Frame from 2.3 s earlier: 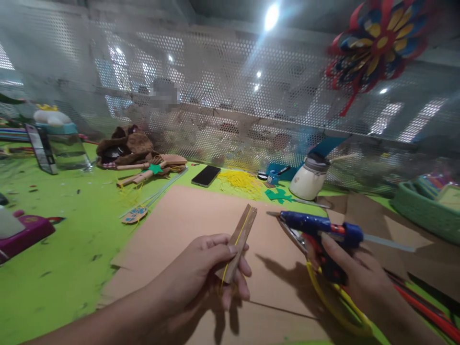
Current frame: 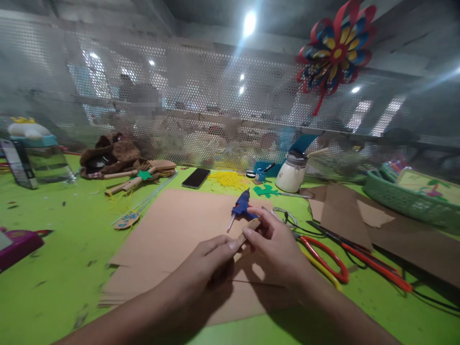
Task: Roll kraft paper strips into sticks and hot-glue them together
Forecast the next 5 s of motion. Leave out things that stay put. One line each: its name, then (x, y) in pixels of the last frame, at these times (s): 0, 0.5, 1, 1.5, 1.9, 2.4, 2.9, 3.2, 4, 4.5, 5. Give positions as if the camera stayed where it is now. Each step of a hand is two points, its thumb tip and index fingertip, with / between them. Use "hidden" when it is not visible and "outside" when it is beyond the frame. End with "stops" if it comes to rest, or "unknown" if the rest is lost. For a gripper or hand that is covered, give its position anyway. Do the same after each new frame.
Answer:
rolled kraft paper stick with yellow string: (241, 241) (238, 244) (239, 244) (239, 244) (235, 241) (236, 241) (236, 241) (231, 240) (231, 239) (226, 241) (226, 240)
right hand: (244, 229)/(245, 212) (244, 227)/(243, 216) (249, 223)/(246, 218) (250, 223)/(246, 220) (256, 217)/(249, 215) (243, 231)/(249, 213) (246, 230)/(249, 213) (245, 231)/(248, 215) (256, 217)/(255, 214) (257, 227)/(255, 237) (250, 229)/(255, 208)

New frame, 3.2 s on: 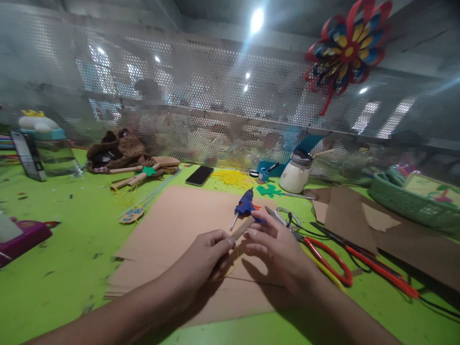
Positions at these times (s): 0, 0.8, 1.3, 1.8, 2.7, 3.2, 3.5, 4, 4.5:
rolled kraft paper stick with yellow string: (235, 238) (235, 236) (230, 239) (230, 238) (251, 246) stops
left hand: (237, 239)/(229, 255) (236, 238)/(229, 258) (232, 234)/(227, 256) (231, 234)/(231, 250) (249, 266)/(258, 273) (252, 265)/(262, 274) (250, 267)/(262, 275) (251, 265)/(260, 276) (255, 264)/(256, 276)
right hand: (249, 229)/(251, 213) (260, 216)/(259, 212) (261, 225)/(259, 236) (254, 228)/(258, 207) (256, 223)/(262, 203) (258, 224)/(261, 204) (258, 224)/(259, 204) (257, 226)/(258, 207) (256, 225)/(255, 208)

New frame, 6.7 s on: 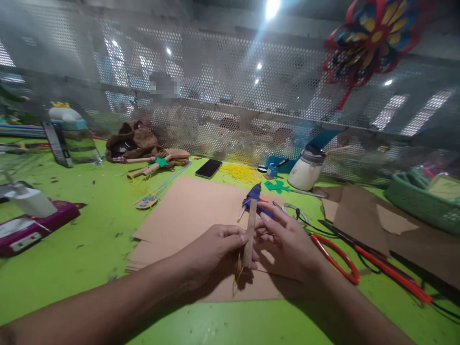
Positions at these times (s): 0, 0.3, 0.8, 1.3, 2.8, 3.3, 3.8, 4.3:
rolled kraft paper stick with yellow string: (250, 234) (245, 225) (245, 228) (245, 229) (246, 234) (245, 236) stops
left hand: (253, 237)/(258, 247) (249, 230)/(259, 234) (247, 231)/(260, 233) (254, 239)/(263, 245) (256, 243)/(254, 254) (246, 232)/(255, 242) (246, 228)/(247, 238) (247, 228)/(247, 237)
right hand: (261, 216)/(256, 205) (250, 235)/(246, 214) (246, 241)/(243, 216) (247, 244)/(250, 214) (246, 249)/(244, 218) (244, 251)/(239, 227) (241, 249)/(236, 235) (243, 248)/(243, 252)

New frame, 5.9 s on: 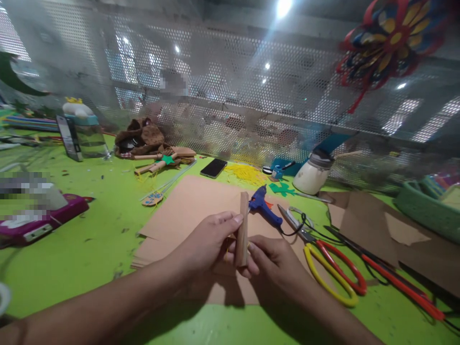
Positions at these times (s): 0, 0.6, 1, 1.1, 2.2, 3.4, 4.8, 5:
rolled kraft paper stick with yellow string: (242, 230) (240, 229) (240, 230) (241, 229) (236, 220) (239, 226) (242, 233) (242, 234)
blue hot glue gun: (259, 202) (259, 202) (259, 202) (259, 202) (268, 193) (298, 247) (300, 243) (300, 248)
left hand: (246, 218)/(246, 231) (243, 220)/(243, 230) (243, 221)/(240, 234) (243, 221)/(241, 233) (236, 215)/(235, 226) (241, 219)/(237, 228) (244, 225)/(242, 235) (244, 226)/(243, 234)

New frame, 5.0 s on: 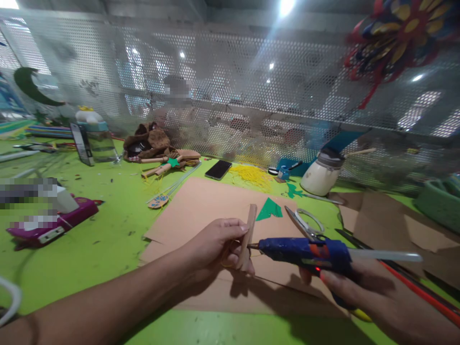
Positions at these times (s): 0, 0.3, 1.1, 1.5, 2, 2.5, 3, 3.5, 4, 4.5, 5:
blue hot glue gun: (310, 255) (313, 253) (317, 253) (313, 262) (313, 254) (314, 260) (313, 251) (312, 247) (314, 264) (312, 260) (311, 252)
left hand: (249, 229)/(249, 238) (250, 231)/(247, 240) (251, 230)/(248, 240) (251, 231)/(248, 241) (252, 234)/(249, 242) (251, 232)/(249, 243) (252, 234)/(251, 242) (253, 235)/(250, 243) stops
right hand: (315, 274)/(301, 273) (317, 272)/(304, 272) (320, 274)/(303, 267) (320, 284)/(296, 264) (318, 274)/(306, 279) (318, 279)/(298, 267) (317, 271)/(314, 284) (316, 264)/(316, 280) (321, 287)/(303, 285) (319, 278)/(304, 286) (316, 270)/(310, 289)

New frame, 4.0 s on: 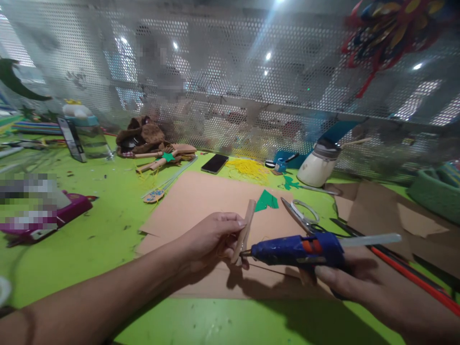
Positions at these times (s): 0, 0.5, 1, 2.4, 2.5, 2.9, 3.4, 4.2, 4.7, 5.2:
rolled kraft paper stick with yellow string: (244, 232) (245, 234) (246, 235) (244, 232) (243, 231) (243, 231) (241, 227) (231, 210) (236, 217) (239, 224)
blue hot glue gun: (304, 251) (302, 248) (303, 240) (301, 248) (298, 251) (302, 248) (320, 215) (249, 186) (246, 194) (246, 194)
left hand: (247, 226)/(244, 233) (247, 228)/(244, 236) (249, 229)/(246, 236) (249, 227)/(244, 234) (248, 227)/(244, 235) (249, 226)/(244, 234) (244, 219)/(240, 230) (233, 202)/(235, 211) (240, 208)/(237, 218) (247, 216)/(245, 226)
right hand: (310, 272)/(295, 272) (309, 264)/(295, 272) (306, 257)/(302, 275) (309, 266)/(286, 260) (304, 269)/(282, 261) (311, 269)/(286, 256) (318, 229)/(311, 240) (251, 194)/(255, 188) (254, 200)/(254, 207) (237, 239)/(241, 243)

